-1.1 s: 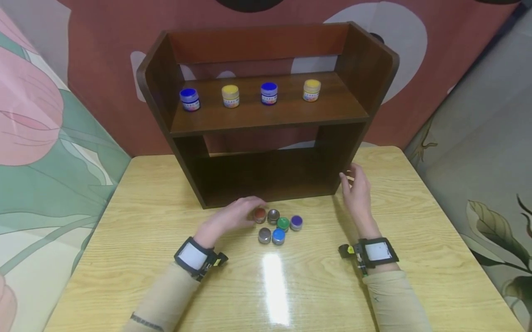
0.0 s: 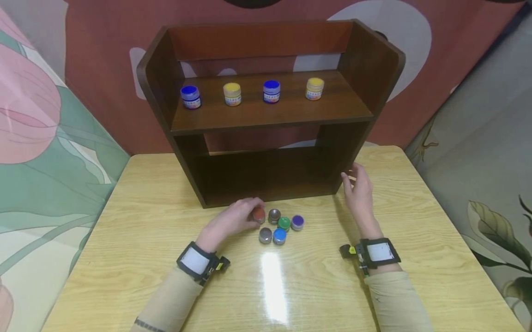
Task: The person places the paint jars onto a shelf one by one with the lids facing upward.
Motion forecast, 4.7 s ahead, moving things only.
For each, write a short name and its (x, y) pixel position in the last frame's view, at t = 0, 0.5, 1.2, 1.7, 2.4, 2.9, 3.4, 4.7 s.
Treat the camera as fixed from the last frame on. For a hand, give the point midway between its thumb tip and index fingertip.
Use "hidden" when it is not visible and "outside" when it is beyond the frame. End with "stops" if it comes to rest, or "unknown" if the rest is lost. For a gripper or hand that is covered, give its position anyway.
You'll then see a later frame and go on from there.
red-lidded paint jar: (258, 215) (259, 216) (257, 204) (260, 194) (270, 170) (286, 154) (305, 136) hidden
left hand: (264, 217) (263, 219) (263, 208) (264, 197) (275, 172) (290, 156) (309, 138) unknown

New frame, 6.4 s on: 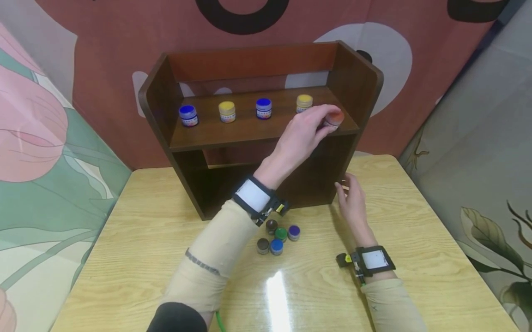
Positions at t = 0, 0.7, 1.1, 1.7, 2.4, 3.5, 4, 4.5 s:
red-lidded paint jar: (333, 119) (340, 110) (343, 108) (343, 104) stops
left hand: (340, 120) (348, 113) (350, 109) (349, 106) (345, 102) (344, 103) (334, 142) (297, 186)

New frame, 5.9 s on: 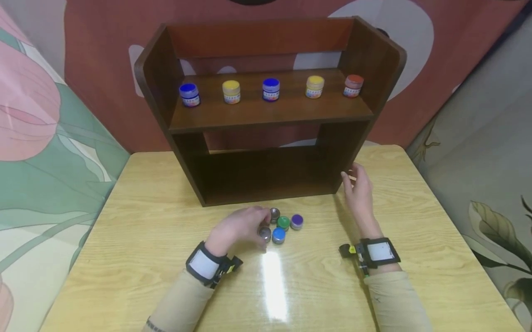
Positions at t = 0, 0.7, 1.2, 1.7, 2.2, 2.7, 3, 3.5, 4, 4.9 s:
dark brown-lidded paint jar: (265, 234) (260, 221) (259, 203) (251, 186) (234, 178) (227, 175) (226, 173) hidden hidden hidden
left hand: (269, 238) (267, 221) (265, 205) (257, 186) (239, 178) (232, 173) (231, 171) (228, 171) (222, 171) (221, 174)

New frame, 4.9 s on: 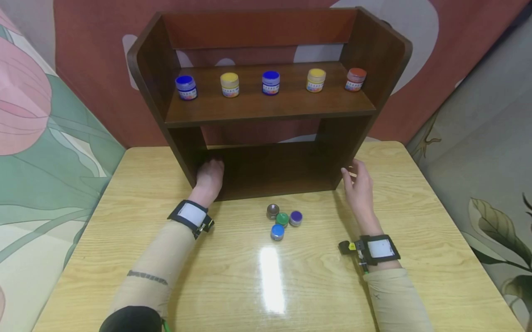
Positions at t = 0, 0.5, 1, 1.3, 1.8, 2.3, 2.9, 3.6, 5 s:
black-lidded paint jar: (273, 211) (273, 211) (273, 211) (273, 211) (272, 211) (270, 211) (263, 208) stops
left hand: (219, 170) (223, 167) (259, 186) (272, 204) (280, 213) (278, 213) (268, 210) (270, 211) (272, 216)

